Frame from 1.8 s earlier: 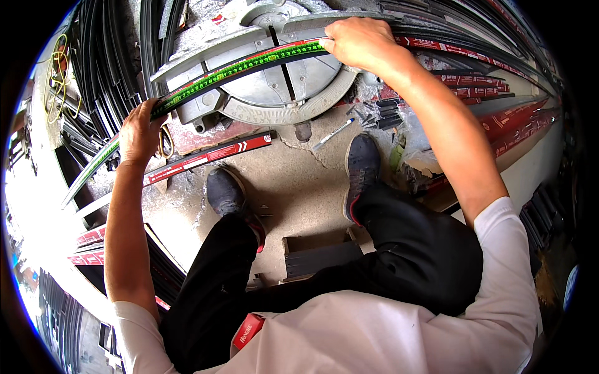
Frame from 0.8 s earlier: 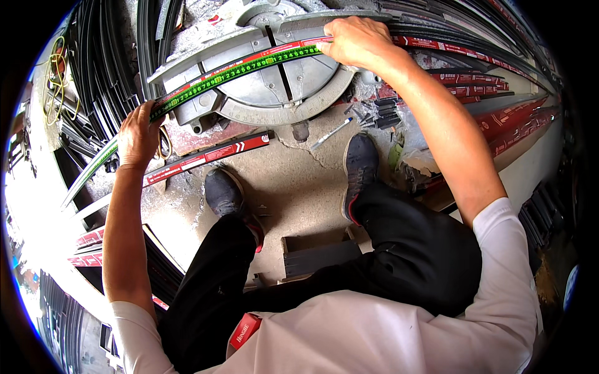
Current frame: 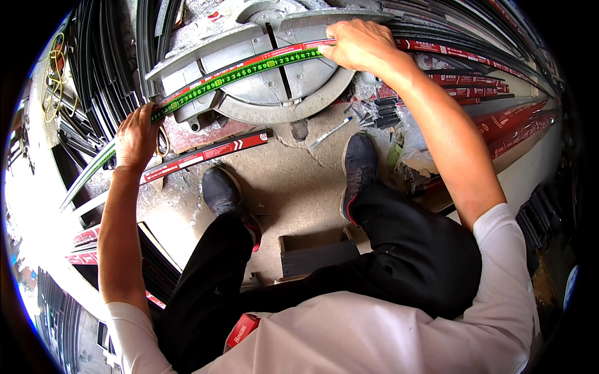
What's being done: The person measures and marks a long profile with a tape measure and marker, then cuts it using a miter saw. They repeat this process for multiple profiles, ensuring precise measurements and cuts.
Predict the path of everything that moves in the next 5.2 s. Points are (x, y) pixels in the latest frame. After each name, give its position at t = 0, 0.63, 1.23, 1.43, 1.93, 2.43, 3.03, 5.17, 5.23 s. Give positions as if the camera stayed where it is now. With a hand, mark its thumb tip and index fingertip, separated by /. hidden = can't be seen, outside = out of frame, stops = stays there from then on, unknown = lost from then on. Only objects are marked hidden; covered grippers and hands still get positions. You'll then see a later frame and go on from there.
tape measure with green blade and black case: (242, 72) (238, 81) (237, 81) (250, 76) (234, 84) stops
long black profile with red film: (297, 47) (293, 56) (293, 55) (291, 56) (286, 57) stops
white marker with blue end: (332, 131) (332, 131) (332, 131) (332, 131) (332, 131) (332, 131) (332, 131) (350, 83) (355, 78)
small translucent marker cap: (314, 143) (314, 143) (314, 143) (314, 143) (314, 143) (314, 143) (314, 143) (320, 102) (320, 102)
left hand: (159, 119)/(151, 103) (157, 128)/(149, 113) (174, 128)/(167, 98) (242, 113)/(243, 76) (313, 100)/(295, 58) (311, 100)/(294, 56) (311, 99)/(296, 56) (315, 102)/(295, 57) (315, 102)/(295, 57)
right hand: (323, 49)/(335, 38) (318, 57)/(330, 47) (319, 55)/(332, 48) (318, 56)/(330, 49) (319, 56)/(331, 49) (317, 59)/(330, 46) (349, 117)/(353, 114) (339, 90)/(338, 85) (344, 83)/(344, 79)

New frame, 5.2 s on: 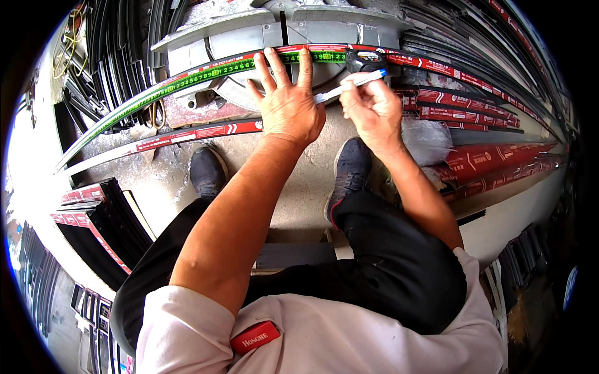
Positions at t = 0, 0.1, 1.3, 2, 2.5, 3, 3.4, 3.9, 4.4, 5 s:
white marker with blue end: (354, 84) (360, 80) (324, 26) stops
right hand: (341, 89)/(341, 84) (348, 83)/(348, 79) (314, 36)/(315, 35) (312, 38)/(312, 38) stops

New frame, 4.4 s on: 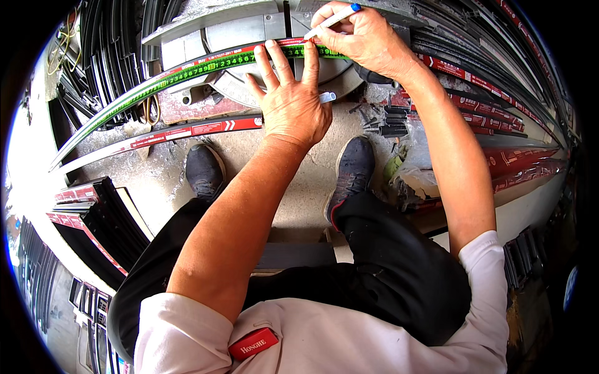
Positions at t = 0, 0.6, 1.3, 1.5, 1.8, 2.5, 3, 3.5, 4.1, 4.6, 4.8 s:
tape measure with green blade and black case: (233, 61) (233, 61) (233, 61) (233, 61) (232, 60) (235, 60) (231, 60) (234, 61) (233, 62) (230, 128) (224, 147)
white marker with blue end: (332, 21) (332, 21) (350, 12) (395, 29) (392, 85) (361, 89) (386, 104) (333, 136) stops
small translucent marker cap: (328, 97) (327, 97) (326, 97) (328, 97) (327, 97) (327, 98) (348, 104) (311, 144) stops
right hand: (319, 33)/(319, 32) (321, 32)/(320, 33) (329, 23)/(327, 20) (364, 30)/(362, 26) (362, 84)/(366, 84) (332, 89)/(337, 95) (369, 95)/(367, 102) (342, 123)/(349, 127) (351, 64)/(357, 43) (334, 134)/(339, 120) (326, 156)/(330, 141)

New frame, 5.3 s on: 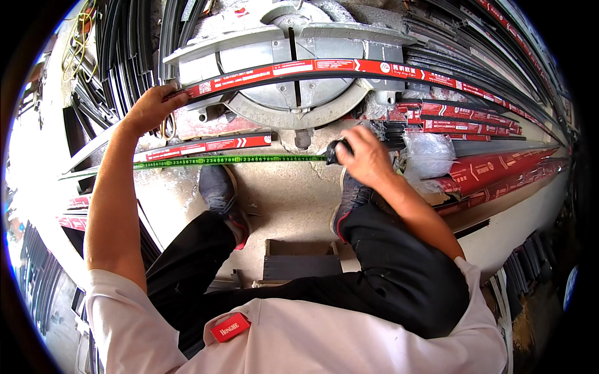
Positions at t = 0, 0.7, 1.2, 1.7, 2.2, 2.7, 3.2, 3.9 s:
long black profile with red film: (301, 67) (301, 69) (300, 69) (300, 63) (292, 47) stops
left hand: (185, 98)/(177, 103) (185, 100)/(175, 104) (186, 100)/(175, 103) (184, 94)/(175, 98) (174, 79)/(168, 88) (176, 77)/(171, 81) (177, 78)/(175, 80) (177, 76)/(181, 50)
right hand: (342, 148)/(346, 133) (428, 86)/(428, 66) (431, 87)/(429, 69) (430, 82)/(428, 65) (423, 69)/(422, 51) (424, 69)/(423, 50) unknown

